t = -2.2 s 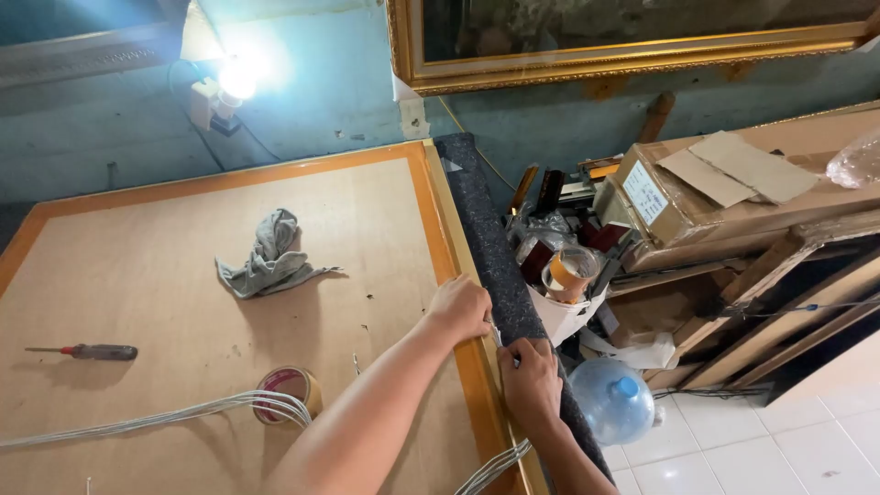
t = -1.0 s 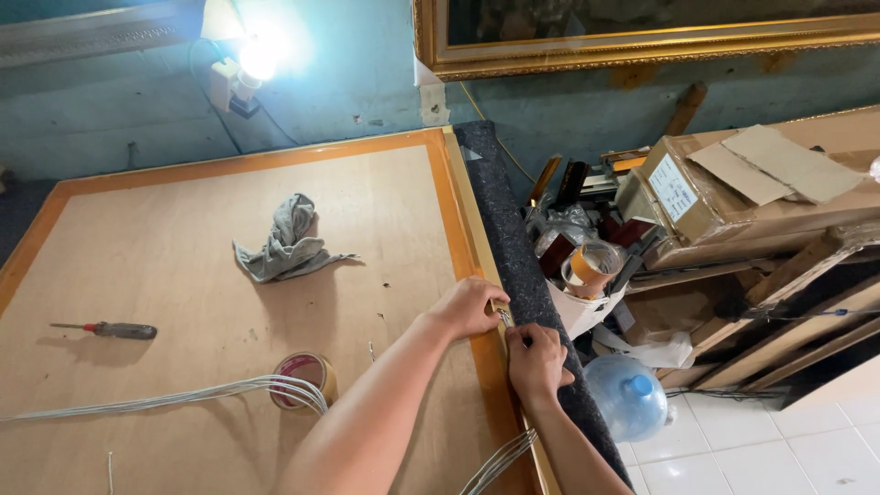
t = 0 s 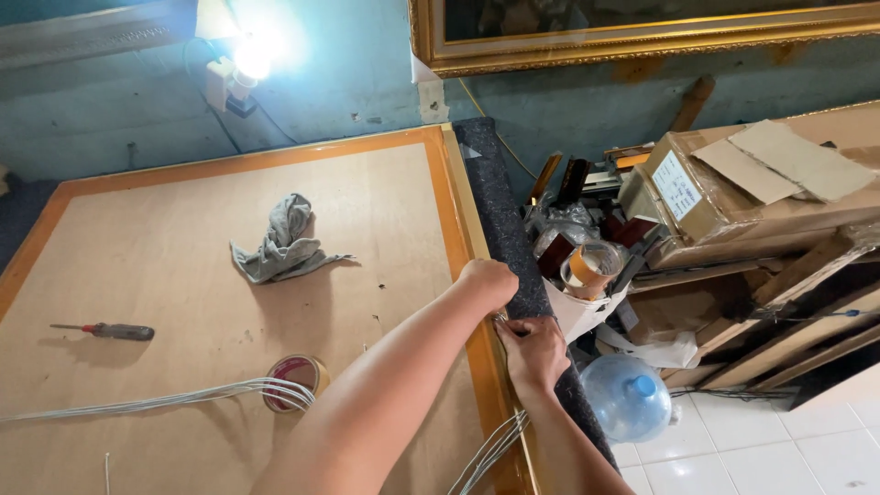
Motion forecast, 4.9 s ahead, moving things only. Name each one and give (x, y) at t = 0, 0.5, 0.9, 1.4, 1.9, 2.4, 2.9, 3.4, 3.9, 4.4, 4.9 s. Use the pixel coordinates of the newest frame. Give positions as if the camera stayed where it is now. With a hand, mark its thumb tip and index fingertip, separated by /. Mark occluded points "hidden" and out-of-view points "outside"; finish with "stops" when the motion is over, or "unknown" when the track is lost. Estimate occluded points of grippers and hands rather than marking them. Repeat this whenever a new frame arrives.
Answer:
bundle of white cord: (286, 389) (287, 390) (287, 390) (288, 390) (293, 390) (292, 390) (319, 412) (350, 392) outside outside outside
yellowish masking tape roll with red core: (296, 384) (296, 384) (296, 384) (296, 384) (296, 384) (296, 384) (296, 384) (296, 384) (296, 384) (279, 374) (70, 326)
screwdriver with gray and red handle: (110, 330) (110, 330) (110, 330) (110, 330) (110, 330) (110, 330) (110, 330) (110, 330) (110, 330) (110, 330) (140, 335)
left hand: (492, 299)/(498, 299) (486, 320)/(504, 311) (489, 320)/(499, 317) (488, 313)/(502, 316) (499, 320)/(494, 307) (496, 301)/(501, 307) (498, 299)/(489, 273) (460, 381)/(434, 350) (370, 392)/(356, 416) (288, 399)/(284, 403) (125, 349)/(83, 344)
right hand: (497, 324)/(507, 327) (494, 324)/(504, 327) (497, 327)/(506, 326) (495, 322)/(504, 327) (493, 322)/(502, 327) (507, 313)/(516, 307) (575, 279)/(566, 275) (778, 225)/(770, 225) (655, 305)/(617, 299) (485, 343)/(462, 346) (384, 352)/(372, 365)

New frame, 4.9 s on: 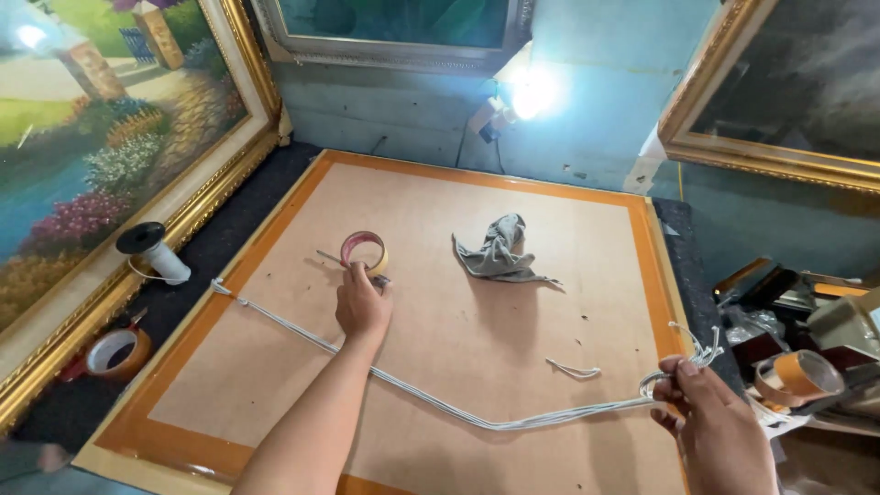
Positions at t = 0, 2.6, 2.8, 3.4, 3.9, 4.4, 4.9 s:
bundle of white cord: (447, 410) (378, 330) (419, 340) (540, 361) (559, 369) (596, 373) (586, 373)
yellowish masking tape roll with red core: (364, 253) (76, 322) (76, 322) hidden hidden hidden hidden
left hand: (388, 285)/(366, 270) (290, 368)/(296, 339) (432, 404)/(444, 368) (766, 441)/(716, 459) (697, 426)/(679, 416) (789, 424)/(773, 420) (737, 411)/(725, 388)

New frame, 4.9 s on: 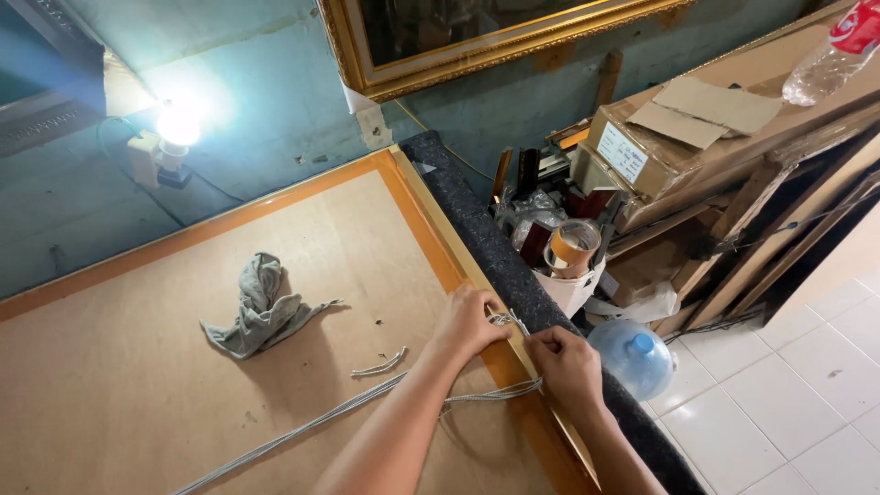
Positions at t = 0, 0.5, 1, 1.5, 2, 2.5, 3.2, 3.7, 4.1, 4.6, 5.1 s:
bundle of white cord: (371, 395) (364, 395) (360, 399) (353, 400) (350, 404) (321, 420) (463, 342) (461, 344) (434, 355) (351, 404) (309, 434)
left hand: (513, 329)/(499, 311) (502, 319)/(499, 319) (500, 320)/(499, 318) (495, 320)/(498, 312) (504, 327)/(496, 316) (489, 299)/(499, 292) (490, 305)/(507, 303) (503, 304)/(506, 308) (502, 292)/(495, 305) (513, 355)/(477, 341) (501, 320)/(493, 329)
right hand: (531, 343)/(530, 350) (530, 351)/(528, 363) (526, 346)/(520, 353) (515, 333)/(510, 339) (514, 330)/(507, 333) (505, 330)/(507, 328) (507, 331)/(516, 325) (504, 331)/(517, 325) (505, 323)/(515, 312) (523, 307)/(524, 314) (540, 326)/(535, 321)

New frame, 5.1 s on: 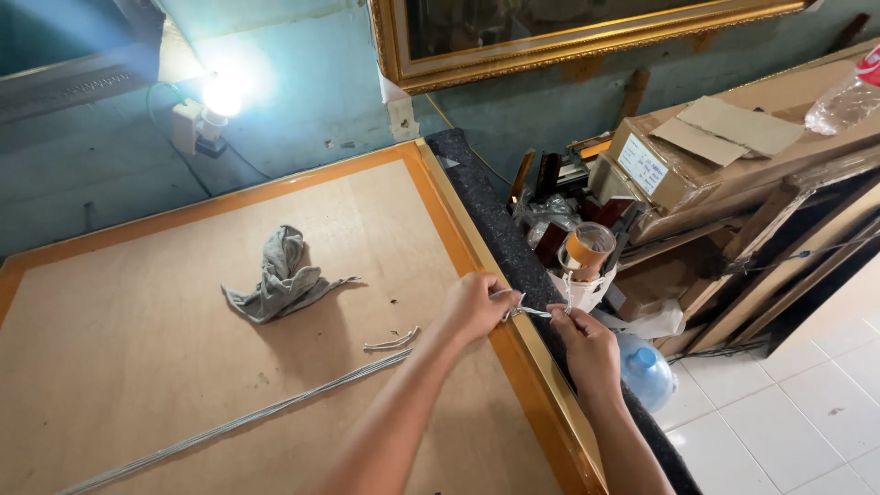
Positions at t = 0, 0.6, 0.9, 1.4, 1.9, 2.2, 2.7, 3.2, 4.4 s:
bundle of white cord: (323, 389) (320, 387) (314, 386) (264, 416) (297, 468) outside outside outside outside
left hand: (516, 302)/(507, 311) (534, 310)/(562, 298) (537, 303)/(533, 310) (515, 308)/(515, 302) (398, 436)/(371, 423) outside outside outside outside
right hand: (553, 310)/(548, 306) (564, 306)/(568, 297) (567, 315)/(581, 293) (504, 339)/(501, 353) (511, 428)/(495, 426) (504, 426)/(488, 421) (497, 445)/(486, 439) (512, 426)/(497, 431) (510, 432)/(496, 437)

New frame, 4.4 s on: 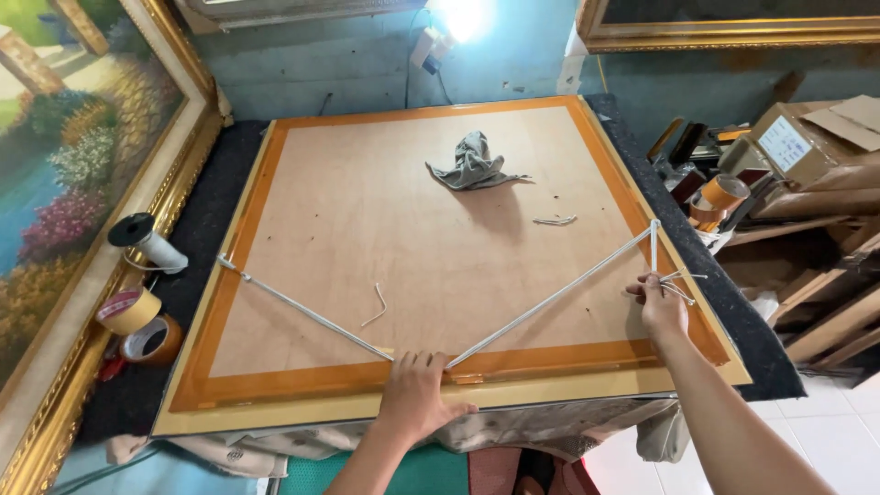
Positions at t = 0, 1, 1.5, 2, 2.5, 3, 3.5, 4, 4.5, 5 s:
bundle of white cord: (451, 364) (510, 253) (512, 255) (471, 330) (468, 362) (468, 369) (464, 357) (464, 383) (463, 368) (461, 367)
left hand: (479, 414)/(446, 370) (637, 249)/(618, 261) (606, 257)/(585, 265) (493, 400)/(466, 337) (462, 414)/(460, 371) (470, 415)/(458, 383) (436, 405)/(457, 360) (449, 390)/(454, 397) (450, 410)/(454, 382) (473, 424)/(454, 374)
right hand: (653, 275)/(636, 283) (733, 127)/(713, 133) (728, 155)/(699, 165) (655, 283)/(634, 295) (663, 278)/(643, 284) (666, 268)/(647, 273) stops

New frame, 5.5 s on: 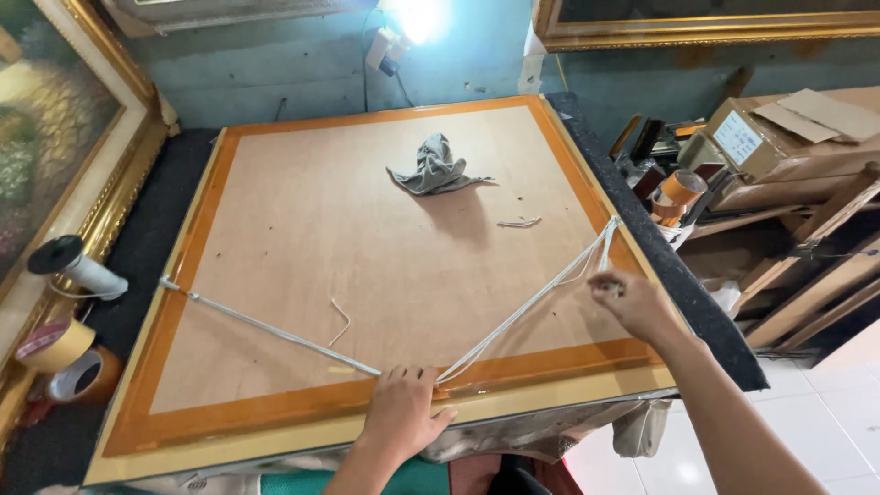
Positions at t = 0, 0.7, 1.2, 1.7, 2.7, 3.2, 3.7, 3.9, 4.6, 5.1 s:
bundle of white cord: (440, 378) (545, 320) (604, 227) (553, 251) (569, 268) (542, 264) (540, 262) (538, 265) (439, 355) (441, 384)
left hand: (456, 413)/(433, 390) (596, 270)/(565, 278) (605, 209)/(597, 218) (616, 232)/(606, 226) (613, 214)/(609, 228) (610, 242)/(606, 237) (624, 226)/(614, 245) (613, 232)/(605, 244) (451, 372)/(431, 373) (437, 428)/(433, 388)
right hand: (598, 293)/(592, 283) (636, 218)/(625, 207) (634, 205)/(632, 211) (659, 202)/(670, 207) (633, 226)/(625, 218) (630, 219)/(628, 220) (630, 210)/(626, 217) (637, 204)/(637, 216) (636, 260)/(620, 275) (614, 275)/(624, 279)

